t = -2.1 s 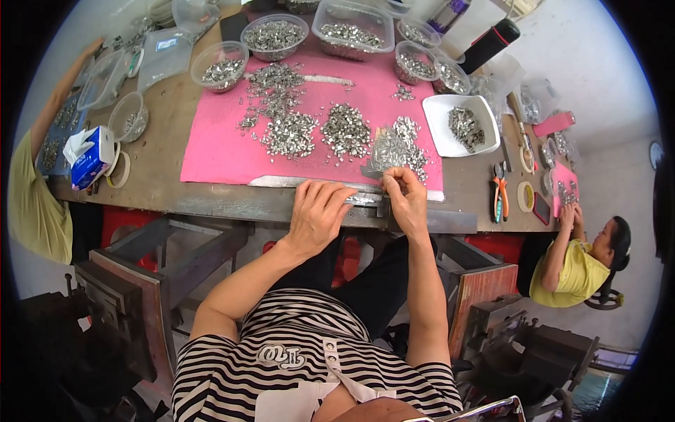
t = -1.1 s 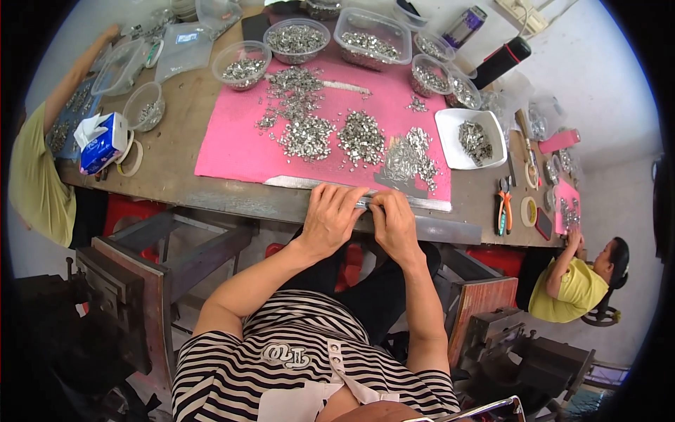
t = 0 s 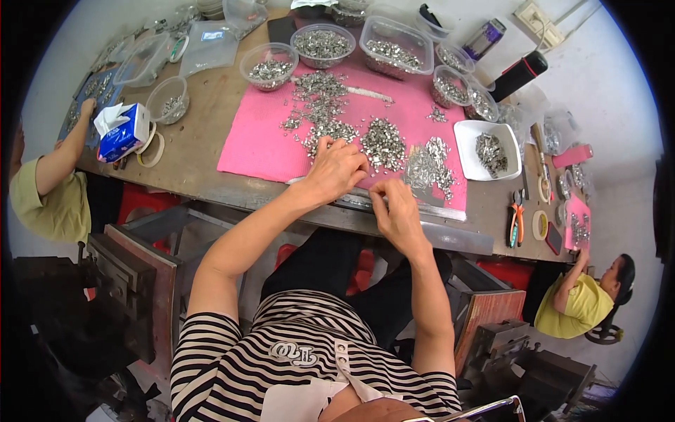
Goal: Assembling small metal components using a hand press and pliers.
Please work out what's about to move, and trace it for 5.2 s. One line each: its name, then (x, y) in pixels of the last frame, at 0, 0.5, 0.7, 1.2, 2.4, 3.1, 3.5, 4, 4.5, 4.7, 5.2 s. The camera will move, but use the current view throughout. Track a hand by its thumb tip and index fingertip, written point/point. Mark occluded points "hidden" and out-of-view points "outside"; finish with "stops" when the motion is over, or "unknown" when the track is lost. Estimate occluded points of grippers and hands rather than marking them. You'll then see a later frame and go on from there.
left hand: (363, 175)/(361, 170) (366, 173)/(364, 169) (362, 173)/(362, 170) (354, 198)/(355, 194) (350, 205)/(351, 198) (326, 164)/(328, 162) (323, 175)/(323, 171) (330, 174)/(329, 171) (343, 182)/(342, 179) (355, 196)/(355, 194) (363, 203)/(363, 199)
right hand: (373, 195)/(374, 191) (364, 202)/(367, 200) (367, 202)/(368, 198) (376, 166)/(383, 168) (371, 200)/(374, 197) (363, 190)/(361, 186) (341, 167)/(339, 163) (376, 200)/(378, 197) (374, 209)/(373, 202) (378, 208)/(376, 200) (385, 195)/(383, 189)

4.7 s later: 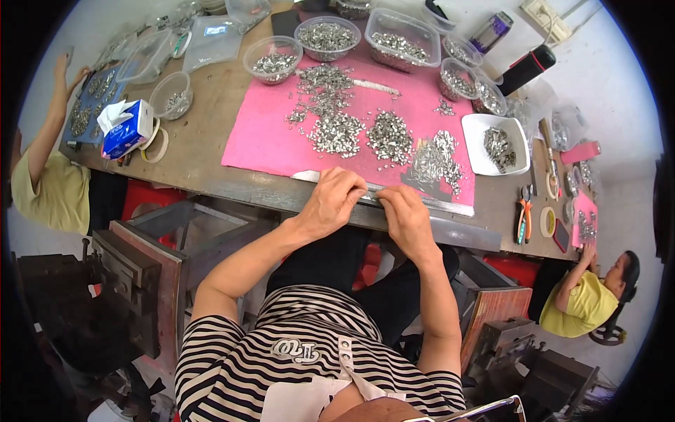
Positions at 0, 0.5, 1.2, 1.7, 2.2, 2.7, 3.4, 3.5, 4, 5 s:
left hand: (360, 190)/(361, 188) (369, 198)/(368, 194) (295, 137)/(297, 130) (301, 133)/(300, 129) (342, 174)/(342, 170) (340, 176)/(341, 174) (374, 199)/(376, 194) (375, 199)/(376, 194) (362, 191)/(365, 183) (329, 155)/(331, 152)
right hand: (384, 203)/(382, 194) (391, 189)/(389, 183) (339, 150)/(342, 146) (358, 154)/(361, 152) (376, 173)/(377, 169) (392, 186)/(393, 184) (388, 203)/(391, 198) (388, 202)/(391, 198) (390, 204)/(391, 201) (349, 108)/(355, 106)

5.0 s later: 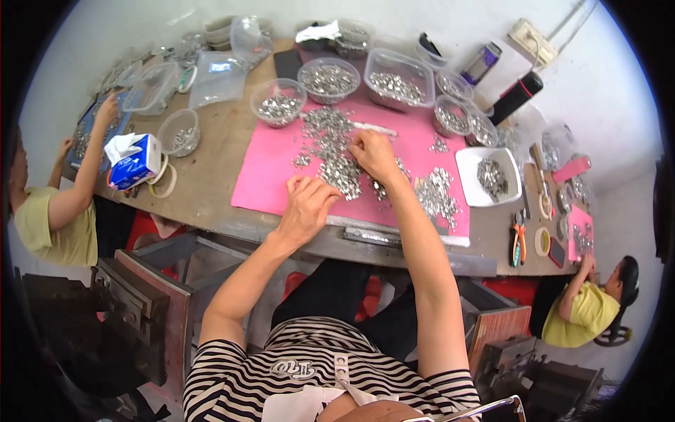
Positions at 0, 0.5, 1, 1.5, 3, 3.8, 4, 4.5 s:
long steel jig bar: (374, 237) (374, 237) (374, 237) (393, 243) (510, 362) (508, 361) (508, 362) hidden
left hand: (331, 196)/(332, 194) (345, 210)/(344, 208) (381, 238)/(381, 235) (381, 238)/(382, 233) (514, 341)/(523, 341) (483, 372)/(512, 349) (484, 375)/(514, 353) unknown
right hand: (347, 149)/(353, 146) (348, 146)/(353, 145) (397, 232)/(400, 230) (394, 242)/(395, 237) (481, 368)/(488, 380) outside unknown

